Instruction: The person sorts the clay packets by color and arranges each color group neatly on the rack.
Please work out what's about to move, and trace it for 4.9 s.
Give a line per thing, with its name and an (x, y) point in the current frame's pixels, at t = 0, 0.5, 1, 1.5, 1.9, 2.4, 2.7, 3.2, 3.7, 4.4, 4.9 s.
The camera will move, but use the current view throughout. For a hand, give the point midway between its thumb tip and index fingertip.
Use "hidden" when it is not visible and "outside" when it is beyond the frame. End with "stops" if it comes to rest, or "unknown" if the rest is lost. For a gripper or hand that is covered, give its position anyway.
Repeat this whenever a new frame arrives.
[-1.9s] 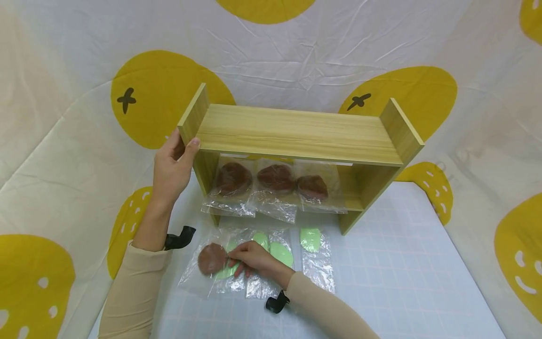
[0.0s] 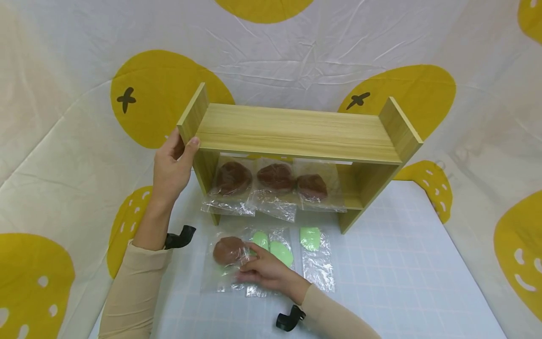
brown clay packet: (227, 254) (265, 249) (306, 249) (327, 257) (338, 245) (343, 212) (345, 206) (344, 204) (344, 198) (344, 196) (341, 189)
right hand: (238, 259) (278, 255) (321, 255) (344, 260) (355, 248) (360, 220) (360, 218) (360, 225) (354, 223) (356, 228) (353, 214)

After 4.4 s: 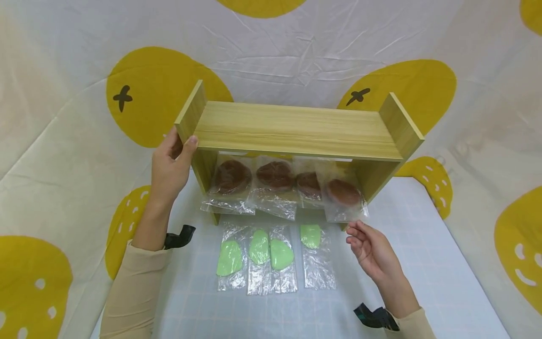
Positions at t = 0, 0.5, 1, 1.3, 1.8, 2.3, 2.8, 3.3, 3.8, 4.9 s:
brown clay packet: (344, 194) (341, 186) (340, 182) stops
wide green clay packet: (317, 254) (317, 254) (317, 254) (317, 254) (317, 254) (317, 254) (317, 254) (312, 256) (306, 255) (302, 254)
right hand: (356, 225) (354, 212) (352, 208) (350, 219) (339, 237) (339, 244) (336, 247) (328, 244) (319, 245) (318, 244)

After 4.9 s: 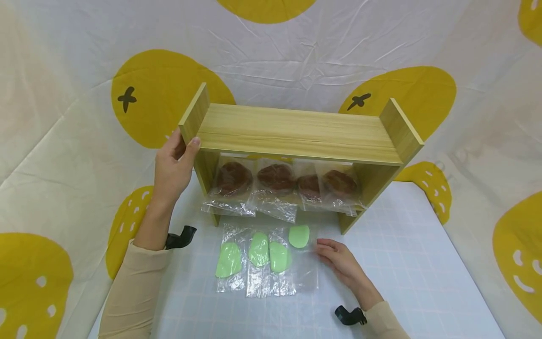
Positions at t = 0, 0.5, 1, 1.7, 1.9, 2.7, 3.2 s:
wide green clay packet: (302, 255) (304, 252) (304, 253) (302, 265) (304, 272) (314, 222) hidden
right hand: (318, 247) (313, 249) (313, 252) (310, 261) (312, 265) (327, 213) unknown

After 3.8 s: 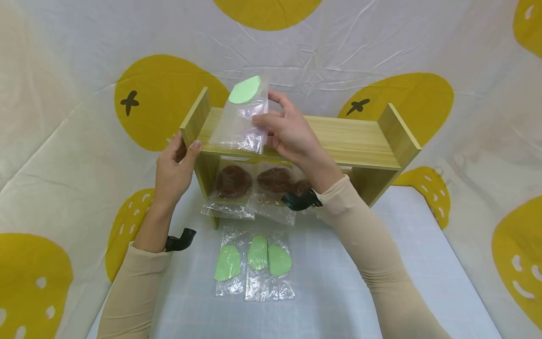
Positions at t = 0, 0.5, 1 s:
wide green clay packet: (242, 114) (215, 121) hidden
right hand: (256, 104) (227, 109) unknown

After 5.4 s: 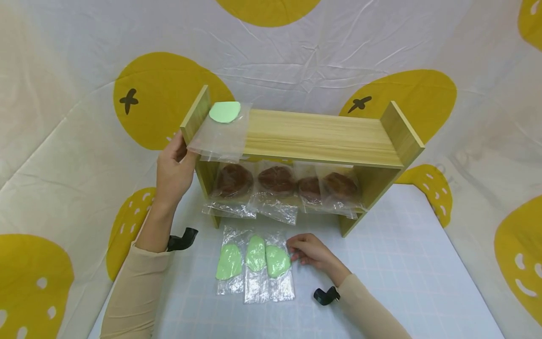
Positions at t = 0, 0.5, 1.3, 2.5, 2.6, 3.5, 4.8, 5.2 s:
half-round green clay packet: (279, 266) (277, 266) (281, 265) (280, 265) (280, 266) (284, 271) (298, 181) (293, 135)
right hand: (286, 247) (282, 248) (286, 245) (288, 262) (288, 263) (293, 263) (312, 179) (308, 132)

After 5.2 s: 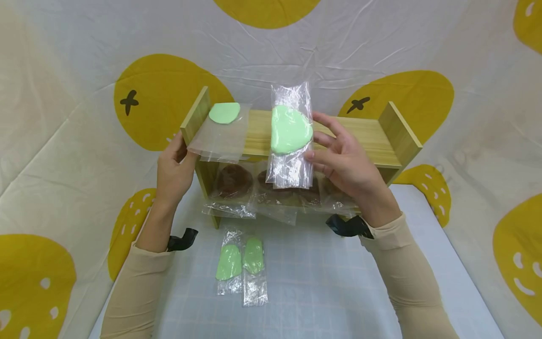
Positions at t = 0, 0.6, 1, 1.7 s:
half-round green clay packet: (290, 134) (272, 112) (267, 119) (265, 127)
right hand: (307, 132) (285, 108) (277, 113) (278, 121)

